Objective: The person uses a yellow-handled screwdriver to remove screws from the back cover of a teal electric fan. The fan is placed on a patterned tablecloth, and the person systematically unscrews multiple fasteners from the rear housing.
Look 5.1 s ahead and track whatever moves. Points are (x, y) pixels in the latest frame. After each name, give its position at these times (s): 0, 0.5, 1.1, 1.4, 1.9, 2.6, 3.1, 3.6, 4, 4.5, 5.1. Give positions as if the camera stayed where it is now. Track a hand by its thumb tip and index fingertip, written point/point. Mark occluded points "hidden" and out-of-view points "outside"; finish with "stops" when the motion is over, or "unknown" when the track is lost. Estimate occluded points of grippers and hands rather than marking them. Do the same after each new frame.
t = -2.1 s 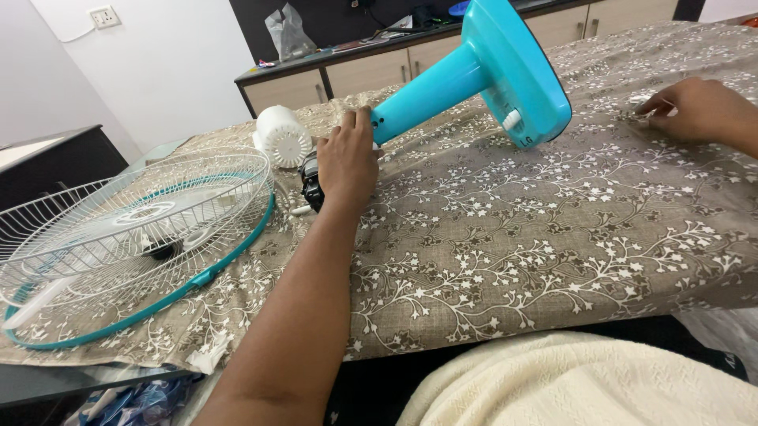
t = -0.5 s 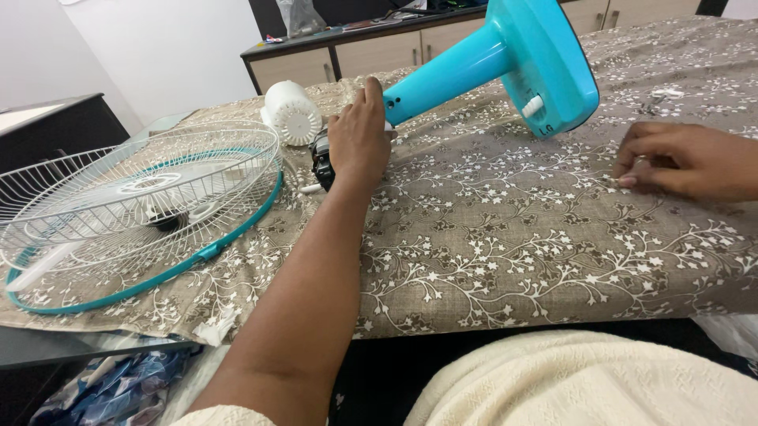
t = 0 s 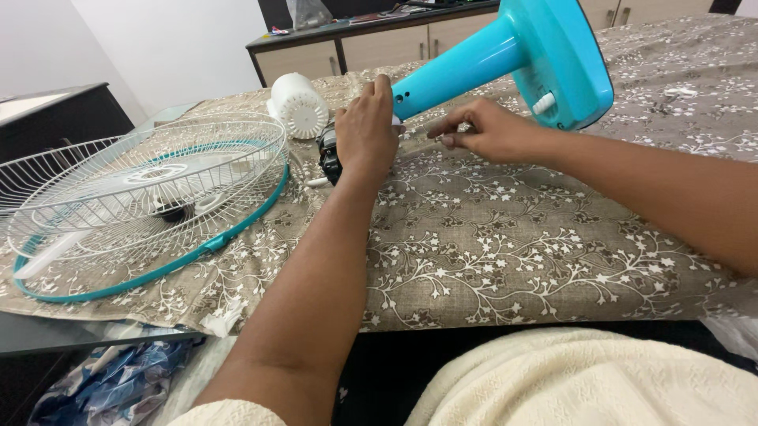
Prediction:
yellow-handled screwdriver: hidden hidden hidden hidden (474, 135) hidden hidden hidden hidden hidden (488, 96)
small metal screw: (438, 138) hidden hidden hidden (416, 80) (406, 91) (402, 88) (399, 94) (399, 91) hidden hidden
left hand: (400, 131)/(384, 96) (390, 129)/(383, 95) (389, 130)/(388, 82) (388, 131)/(387, 88) (396, 130)/(379, 84) (396, 131)/(378, 81) (397, 131)/(379, 83) (397, 132)/(385, 84) (396, 129)/(387, 86) (392, 130)/(381, 87) (394, 131)/(380, 89)
right hand: (437, 144)/(422, 136) (410, 134)/(406, 129) (407, 140)/(408, 134) (408, 134)/(410, 131) (419, 87)/(416, 75) (402, 96)/(409, 86) (402, 92)/(411, 83) (406, 94)/(408, 82) (407, 90)/(406, 78) (399, 103)/(393, 92) (399, 114)/(407, 103)

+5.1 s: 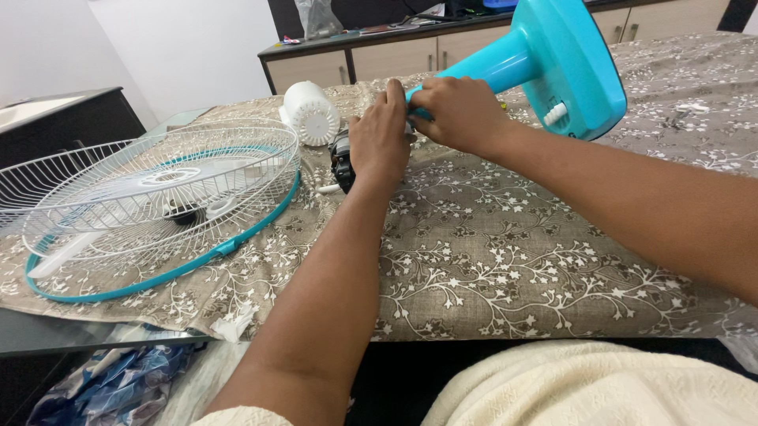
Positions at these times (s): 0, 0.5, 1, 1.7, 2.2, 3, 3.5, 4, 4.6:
teal fan body with motor: (503, 64) (502, 63) (502, 63) (505, 63) (503, 65) (502, 68) (488, 86) (485, 89) (473, 79)
yellow-handled screwdriver: (502, 106) (477, 142) (456, 172) (460, 171) (465, 172) (642, 185) (718, 164) outside hidden
left hand: (407, 139)/(394, 97) (405, 136)/(395, 98) (404, 137)/(400, 96) (412, 137)/(408, 95) (413, 135)/(402, 107) (416, 136)/(410, 102) (410, 136)/(407, 116) (398, 145)/(408, 117) (392, 130)/(391, 110)
right hand: (413, 122)/(421, 112) (423, 126)/(434, 126) (447, 101)/(434, 113) (451, 101)/(435, 115) (450, 107)/(441, 118) (557, 175)/(554, 182) (684, 130)/(676, 117) (682, 129)/(692, 122) (503, 121)/(505, 117)

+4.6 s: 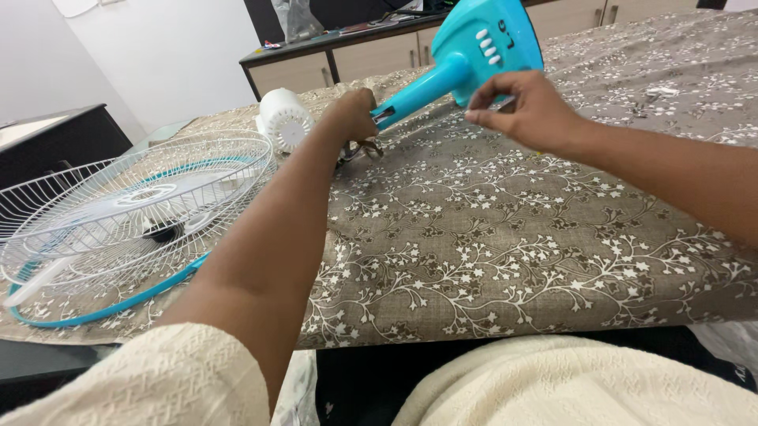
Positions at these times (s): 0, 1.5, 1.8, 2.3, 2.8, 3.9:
yellow-handled screwdriver: hidden (432, 116) (418, 115) (413, 118) (414, 116) hidden
left hand: (370, 131)/(368, 111) (391, 107)/(366, 108) stops
right hand: (471, 118)/(474, 113) (410, 123)/(410, 122) (398, 120)/(401, 119) (394, 124)/(398, 121) (397, 119)/(399, 117) (395, 126)/(404, 121)

